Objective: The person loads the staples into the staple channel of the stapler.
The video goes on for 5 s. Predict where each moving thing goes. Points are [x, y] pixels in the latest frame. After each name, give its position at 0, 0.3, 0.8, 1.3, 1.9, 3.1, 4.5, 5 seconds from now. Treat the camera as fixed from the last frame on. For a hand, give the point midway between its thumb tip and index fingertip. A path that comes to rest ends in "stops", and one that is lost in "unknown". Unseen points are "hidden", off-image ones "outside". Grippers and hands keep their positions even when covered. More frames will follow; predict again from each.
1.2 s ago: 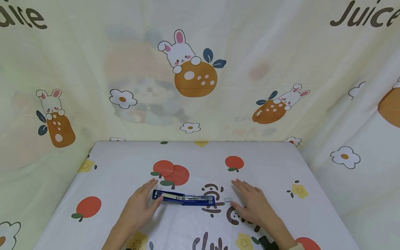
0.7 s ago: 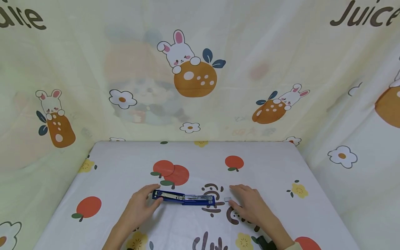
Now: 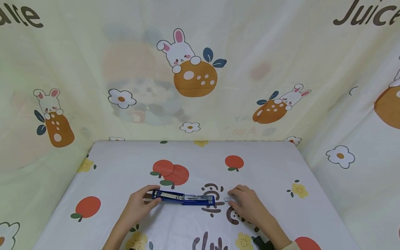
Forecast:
silver strip of staples: [228, 199] [228, 199] [228, 199] [228, 199] [228, 199] [228, 196] [219, 196] [215, 196]
right hand: [234, 196] [235, 197] [234, 198] [234, 198] [233, 198] [234, 195] [225, 195] [222, 196]

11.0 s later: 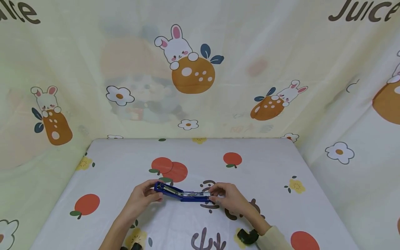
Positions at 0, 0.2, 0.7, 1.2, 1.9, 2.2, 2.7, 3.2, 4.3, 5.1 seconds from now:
blue stapler: [184, 196] [184, 196] [185, 195] [185, 195] [187, 195] [188, 195] [189, 195] [191, 194] [193, 193] [195, 193]
left hand: [171, 185] [172, 185] [176, 184] [179, 184] [185, 186] [187, 187] [188, 188] [190, 188] [195, 190] [197, 191]

